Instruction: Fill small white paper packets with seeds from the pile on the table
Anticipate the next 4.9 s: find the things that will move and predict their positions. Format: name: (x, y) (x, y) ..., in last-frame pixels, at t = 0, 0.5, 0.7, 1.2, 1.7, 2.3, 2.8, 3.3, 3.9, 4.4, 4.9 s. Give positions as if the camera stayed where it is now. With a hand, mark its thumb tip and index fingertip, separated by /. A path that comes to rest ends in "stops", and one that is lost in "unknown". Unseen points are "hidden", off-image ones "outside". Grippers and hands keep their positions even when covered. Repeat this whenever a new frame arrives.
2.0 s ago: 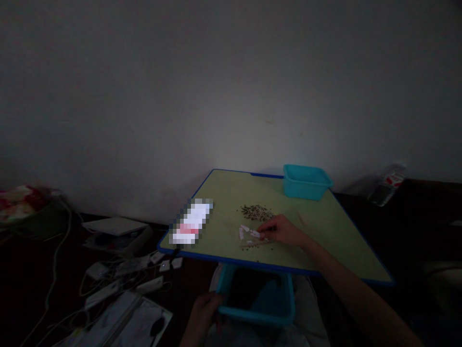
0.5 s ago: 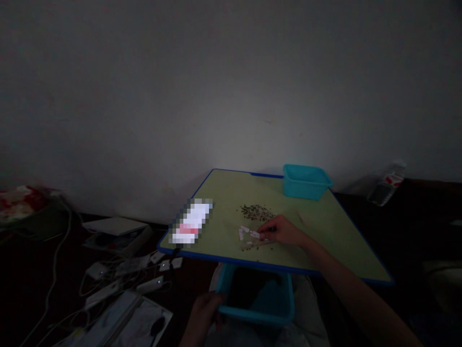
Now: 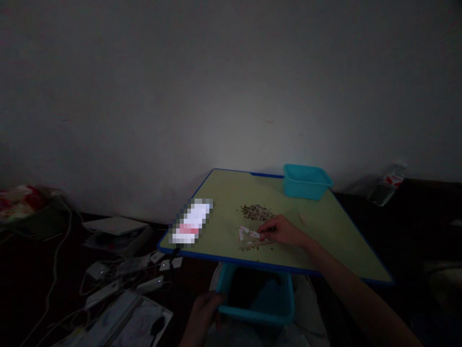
small clear plastic scraper with red handle: (252, 235) (252, 235) (252, 235) (252, 236) (252, 236) (252, 237) (252, 237) (252, 237) (253, 235) (257, 227) (256, 229)
right hand: (263, 238)/(257, 237) (263, 238)/(258, 237) (263, 239)/(258, 238) (263, 240)/(257, 238) (263, 240)/(258, 239) (263, 240)/(258, 239) (263, 241)/(259, 240) (263, 241)/(258, 240) (263, 237)/(258, 237) (268, 230)/(262, 228) (266, 232)/(261, 232)

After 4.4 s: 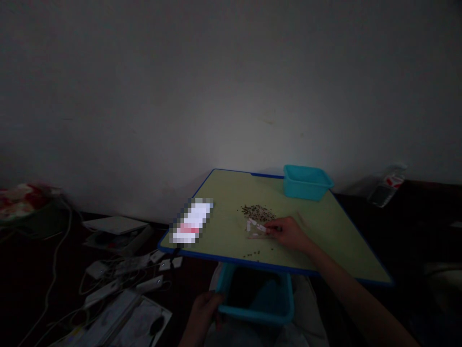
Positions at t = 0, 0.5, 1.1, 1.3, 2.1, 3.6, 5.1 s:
small clear plastic scraper with red handle: (258, 227) (256, 229) (257, 225) (259, 225) (258, 224) (278, 242) (277, 226)
right hand: (269, 231)/(262, 229) (267, 232)/(261, 233) (268, 230)/(262, 227) (269, 230)/(263, 226) (269, 228)/(263, 226) (290, 250)/(283, 247) (289, 236)/(283, 232)

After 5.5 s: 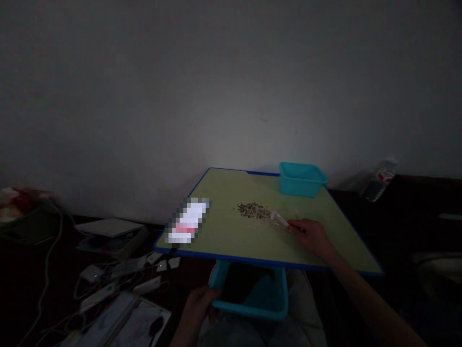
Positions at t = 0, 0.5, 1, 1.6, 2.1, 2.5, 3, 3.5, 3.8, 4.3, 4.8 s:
small clear plastic scraper with red handle: (280, 220) (265, 216) (252, 214) (259, 213) (258, 215) (258, 217) (251, 213) (246, 211) (244, 210) (240, 213) (240, 225)
right hand: (292, 227)/(287, 223) (277, 223)/(272, 219) (263, 220)/(257, 217) (269, 220)/(265, 216) (270, 221)/(265, 217) (268, 222)/(263, 219) (262, 220)/(258, 217) (256, 218)/(254, 216) (253, 216)/(249, 214) (249, 217)/(246, 216) (255, 225)/(249, 224)

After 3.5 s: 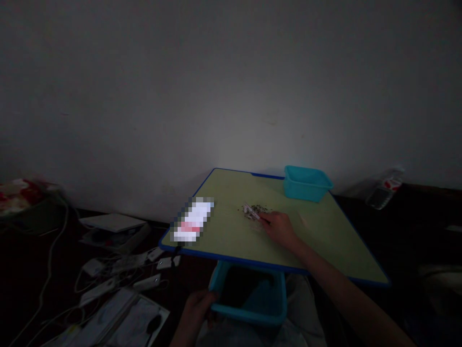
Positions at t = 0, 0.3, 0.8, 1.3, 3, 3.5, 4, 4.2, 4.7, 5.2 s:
small clear plastic scraper with red handle: (252, 213) (249, 212) (245, 214) (246, 226) (268, 233) (294, 226) (301, 215) (306, 216) (293, 217) (292, 218)
right hand: (262, 220)/(259, 218) (259, 219)/(254, 216) (255, 219)/(252, 218) (260, 228)/(254, 226) (267, 259)/(265, 259) (305, 247)/(301, 243) (314, 228)/(311, 228) (313, 229)/(309, 227) (299, 228)/(294, 227) (300, 229)/(294, 229)

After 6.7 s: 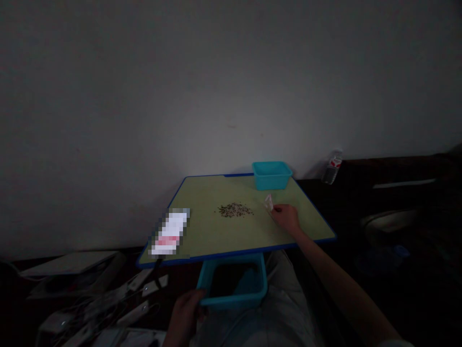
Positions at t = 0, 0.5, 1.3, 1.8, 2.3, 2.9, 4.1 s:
small clear plastic scraper with red handle: (270, 203) (272, 201) (277, 211) (272, 197) (266, 195) (260, 192) (240, 201)
right hand: (275, 209)/(273, 212) (276, 208)/(275, 211) (286, 213)/(283, 213) (280, 198)/(278, 198) unknown

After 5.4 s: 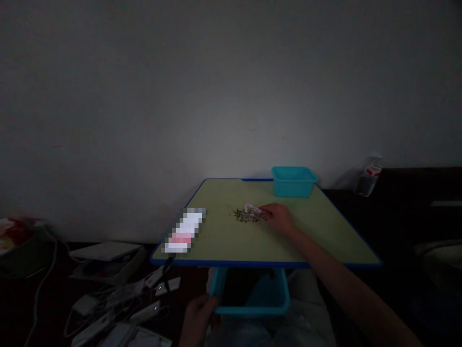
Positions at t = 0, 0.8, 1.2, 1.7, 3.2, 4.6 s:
small clear plastic scraper with red handle: (253, 210) (251, 213) (251, 213) (250, 215) (249, 220) (247, 233)
right hand: (265, 212)/(259, 209) (262, 215)/(257, 212) (261, 215)/(256, 212) (260, 218)/(255, 214) (259, 221)/(254, 218) (260, 238)/(252, 236)

